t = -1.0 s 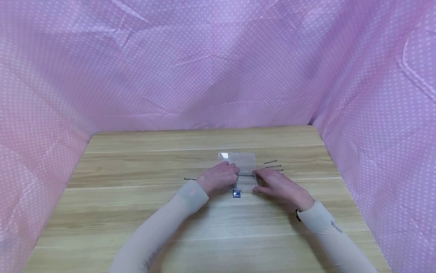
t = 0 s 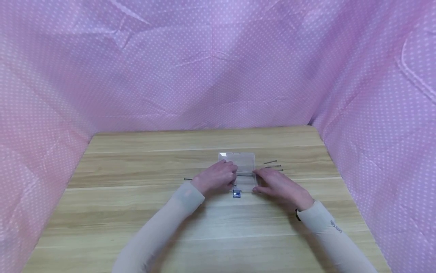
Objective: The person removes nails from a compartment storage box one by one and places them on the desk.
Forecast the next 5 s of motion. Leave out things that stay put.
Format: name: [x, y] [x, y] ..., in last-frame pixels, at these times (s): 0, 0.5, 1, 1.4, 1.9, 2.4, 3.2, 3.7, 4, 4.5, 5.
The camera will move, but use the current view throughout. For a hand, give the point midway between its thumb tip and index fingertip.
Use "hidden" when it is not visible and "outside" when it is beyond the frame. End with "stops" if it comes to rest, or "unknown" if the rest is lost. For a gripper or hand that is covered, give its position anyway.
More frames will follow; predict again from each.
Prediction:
dark metal nail: [232, 184] [231, 183] [231, 180] [230, 178] [230, 174] [226, 171] [215, 170] [202, 171] [195, 173] [193, 173] [196, 175]
left hand: [229, 184] [229, 184] [229, 183] [232, 182] [232, 179] [230, 175] [215, 172] [201, 174] [195, 175] stops

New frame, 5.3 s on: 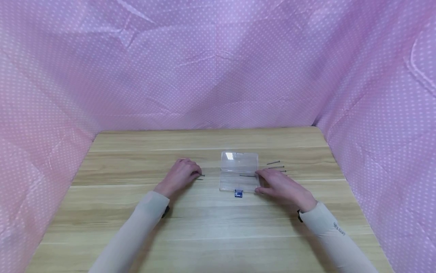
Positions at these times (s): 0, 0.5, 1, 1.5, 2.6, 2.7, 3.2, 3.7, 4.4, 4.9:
left hand: [198, 176] [198, 176] [220, 179] [225, 184] stops
right hand: [255, 183] [255, 183] [256, 183] [255, 183] [250, 180] [250, 180] [249, 180] [246, 181] stops

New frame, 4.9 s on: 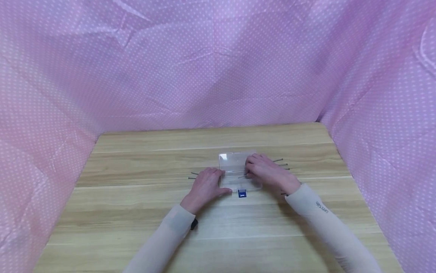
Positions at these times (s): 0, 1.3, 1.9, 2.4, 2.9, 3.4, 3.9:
dark metal nail: [247, 177] [262, 172] [274, 178] [281, 183] [287, 190] [288, 194] [289, 196]
right hand: [247, 177] [265, 173] [277, 179] [285, 185] [290, 191] [292, 196] [292, 198]

